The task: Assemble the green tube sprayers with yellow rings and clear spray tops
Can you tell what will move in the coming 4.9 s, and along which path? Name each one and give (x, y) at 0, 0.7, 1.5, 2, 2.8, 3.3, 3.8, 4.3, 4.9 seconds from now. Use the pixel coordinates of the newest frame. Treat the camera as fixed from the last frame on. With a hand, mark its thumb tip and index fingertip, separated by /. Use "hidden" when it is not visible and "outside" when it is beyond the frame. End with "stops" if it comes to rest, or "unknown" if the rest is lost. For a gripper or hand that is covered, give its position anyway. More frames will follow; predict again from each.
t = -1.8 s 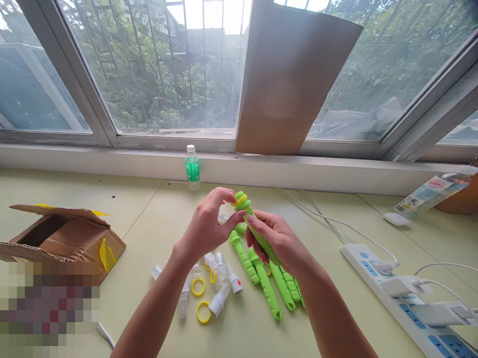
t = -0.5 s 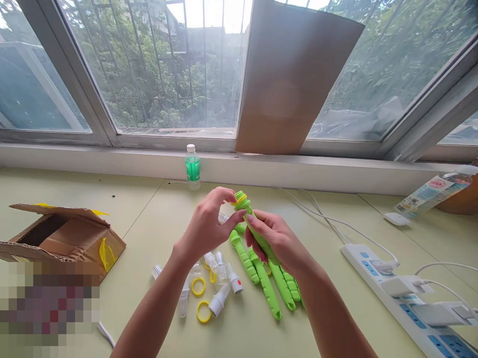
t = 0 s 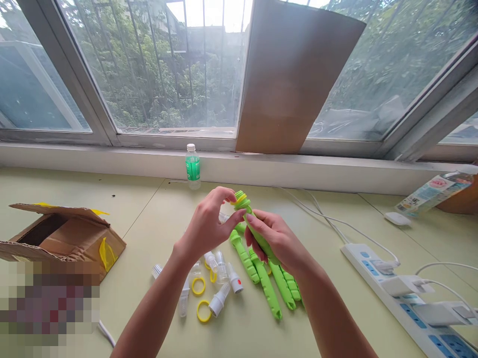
green plastic tube: (255, 227) (254, 227) (254, 227) (254, 227) (260, 228) (266, 230) stops
right hand: (247, 214)/(243, 228) (247, 214)/(243, 228) (246, 213)/(243, 228) (246, 212)/(243, 229) (252, 214)/(249, 230) (256, 213)/(251, 230) (257, 212)/(248, 228) (255, 213)/(246, 227) (248, 220)/(250, 234)

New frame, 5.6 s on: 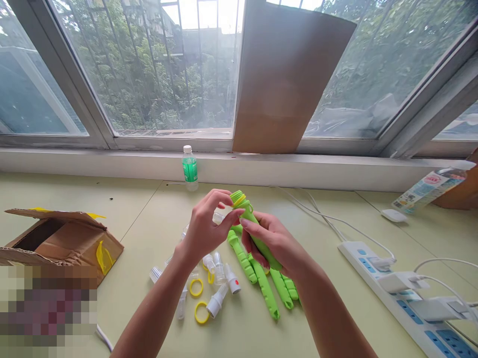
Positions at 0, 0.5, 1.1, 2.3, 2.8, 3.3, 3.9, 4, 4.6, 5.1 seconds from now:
right hand: (241, 220)/(243, 233) (238, 219)/(243, 233) (238, 218)/(241, 232) (239, 219)/(242, 231) (238, 218)/(239, 230) (239, 217)/(240, 229) (237, 219)/(242, 232) (238, 219)/(238, 228) (241, 219)/(233, 216) (246, 216)/(244, 230)

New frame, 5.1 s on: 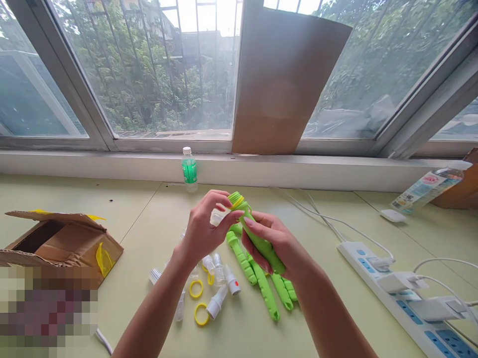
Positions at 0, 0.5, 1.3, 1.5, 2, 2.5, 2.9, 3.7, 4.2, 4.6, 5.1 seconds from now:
left hand: (241, 215)/(233, 209) (238, 218)/(231, 209) (243, 214)/(237, 209) (243, 217)/(238, 209) (244, 225)/(238, 208) (245, 220)/(237, 206) (245, 220)/(237, 206) (247, 222)/(233, 208) (245, 223)/(236, 207) stops
right hand: (244, 217)/(243, 231) (247, 217)/(249, 237) (249, 215)/(246, 227) (254, 214)/(244, 226) (250, 213)/(245, 228) stops

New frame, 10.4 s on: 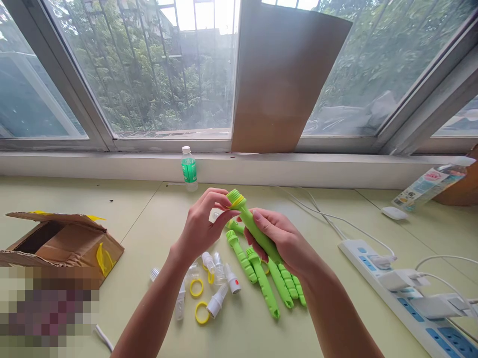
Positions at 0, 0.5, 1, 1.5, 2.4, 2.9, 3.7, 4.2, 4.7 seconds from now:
right hand: (252, 212)/(247, 233) (244, 217)/(244, 224) (251, 214)/(247, 232) (247, 217)/(244, 220) (242, 225)/(245, 226) (237, 224)/(239, 218) (240, 223)/(243, 218) (249, 213)/(240, 225) (243, 221)/(243, 226)

